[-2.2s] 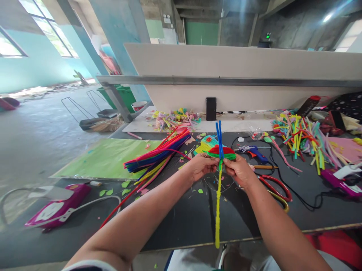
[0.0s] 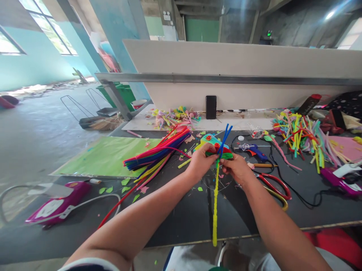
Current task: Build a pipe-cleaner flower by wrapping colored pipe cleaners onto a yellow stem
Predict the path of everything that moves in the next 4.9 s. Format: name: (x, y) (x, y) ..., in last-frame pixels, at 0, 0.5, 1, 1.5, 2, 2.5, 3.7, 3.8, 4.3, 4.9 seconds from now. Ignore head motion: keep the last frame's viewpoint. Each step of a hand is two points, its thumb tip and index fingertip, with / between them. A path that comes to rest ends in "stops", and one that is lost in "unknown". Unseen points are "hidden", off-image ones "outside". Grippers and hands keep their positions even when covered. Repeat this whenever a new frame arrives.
left hand: (218, 156)/(217, 154) (218, 157)/(219, 155) (220, 160)/(221, 156) (219, 160)/(220, 159) (219, 163)/(219, 162) (212, 158)/(211, 158) (216, 159)/(217, 157) (220, 163)/(218, 160) (221, 165)/(217, 166) (216, 154)/(217, 154)
right hand: (219, 161)/(221, 160) (218, 162)/(221, 161) (217, 161)/(220, 162) (221, 162)/(219, 154) (223, 154)/(224, 155) stops

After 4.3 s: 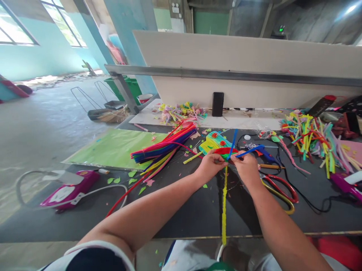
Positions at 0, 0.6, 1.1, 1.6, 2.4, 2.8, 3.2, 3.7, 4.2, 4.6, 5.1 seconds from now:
left hand: (227, 163)/(224, 164) (224, 151)/(225, 151) (227, 156)/(228, 153) (224, 160)/(227, 156) (221, 154)/(219, 155) (221, 155)/(221, 154) (224, 157)/(219, 159) (223, 157)/(219, 157) (221, 161)/(223, 158) (229, 166)/(231, 163) (223, 157)/(224, 160)
right hand: (233, 155)/(233, 157) (234, 154)/(234, 158) (231, 156)/(232, 160) (230, 156)/(231, 158) (230, 156)/(230, 159) (229, 157)/(229, 160) (226, 161)/(226, 162) (229, 158)/(226, 149) (229, 158)/(228, 158) (229, 157)/(227, 159) (232, 156)/(230, 157)

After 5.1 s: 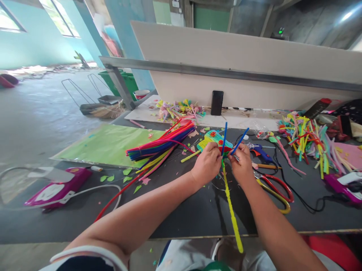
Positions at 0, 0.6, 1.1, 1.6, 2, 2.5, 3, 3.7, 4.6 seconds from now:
pipe-cleaner flower with yellow stem: (223, 161) (222, 156) (223, 155) (224, 155) (227, 153) (225, 152) stops
left hand: (222, 156)/(222, 160) (218, 155)/(218, 154) (219, 153)/(218, 152) (218, 153)/(215, 151) (221, 150)/(215, 151) (219, 148)/(214, 149) (219, 147)/(213, 149) (226, 155)/(224, 152) (227, 154)/(226, 149)
right hand: (231, 155)/(228, 156) (236, 152)/(235, 150) (234, 151)/(235, 151) (236, 152)/(239, 153) (241, 150)/(243, 152) (240, 150)/(244, 152) (239, 150)/(242, 153) (238, 151)/(240, 152) (247, 149)/(248, 148)

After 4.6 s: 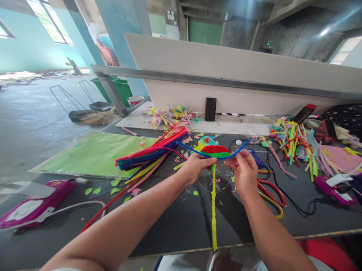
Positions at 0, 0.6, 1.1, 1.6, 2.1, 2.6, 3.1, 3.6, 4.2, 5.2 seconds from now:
left hand: (218, 160)/(218, 155) (218, 162)/(217, 158) (214, 157)/(213, 157) (217, 160)/(215, 159) (217, 162)/(216, 160) (216, 160)/(215, 159) (218, 161)/(217, 158) (218, 161)/(217, 160) (217, 159)/(218, 164) (220, 162)/(218, 164)
right hand: (237, 155)/(239, 154) (235, 156)/(236, 156) (237, 153)/(234, 160) (231, 156)/(228, 154) (230, 155)/(230, 155) (227, 156)/(227, 155) (226, 158)/(226, 158) (226, 158)/(231, 152) (229, 158)/(237, 152) (227, 159)/(227, 157)

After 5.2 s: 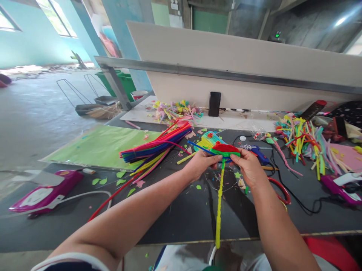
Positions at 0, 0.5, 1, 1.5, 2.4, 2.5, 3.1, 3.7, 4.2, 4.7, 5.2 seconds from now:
pipe-cleaner flower with yellow stem: (224, 160) (231, 155) (226, 156) (223, 157) (220, 153) (221, 153) (224, 160) stops
left hand: (224, 157)/(222, 160) (228, 166)/(227, 159) (225, 163)/(226, 164) (222, 157)/(219, 161) (218, 154)/(216, 157) (218, 155)/(217, 158) (221, 165)/(223, 167) (222, 164)/(221, 173) (221, 163)/(221, 170) stops
right hand: (232, 154)/(232, 152) (238, 149)/(239, 147) (232, 153)/(233, 154) (232, 155)/(231, 156) (231, 159)/(232, 160) (230, 161)/(229, 158) (224, 164)/(224, 163) (228, 160)/(225, 160) (230, 157)/(224, 160) (226, 166)/(225, 164) (226, 164)/(226, 164)

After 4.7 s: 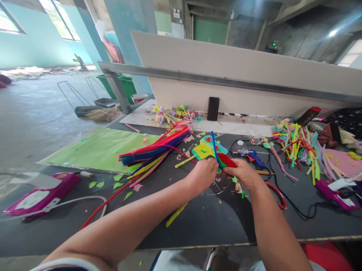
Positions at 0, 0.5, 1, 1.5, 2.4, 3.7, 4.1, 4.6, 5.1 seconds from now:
pipe-cleaner flower with yellow stem: (222, 166) (222, 165) (223, 166) (224, 166) (225, 173) (222, 171) stops
left hand: (218, 165)/(216, 173) (220, 165)/(217, 172) (207, 152)/(213, 149) (213, 162)/(213, 165) (212, 160)/(216, 159) (217, 154)/(215, 160) (218, 151)/(214, 158) (217, 152)/(215, 157) (220, 155)/(220, 155)
right hand: (223, 170)/(222, 168) (223, 168)/(223, 168) (227, 166)/(227, 165) (229, 166)/(229, 166) (229, 174)/(229, 172) (226, 172)/(226, 171) stops

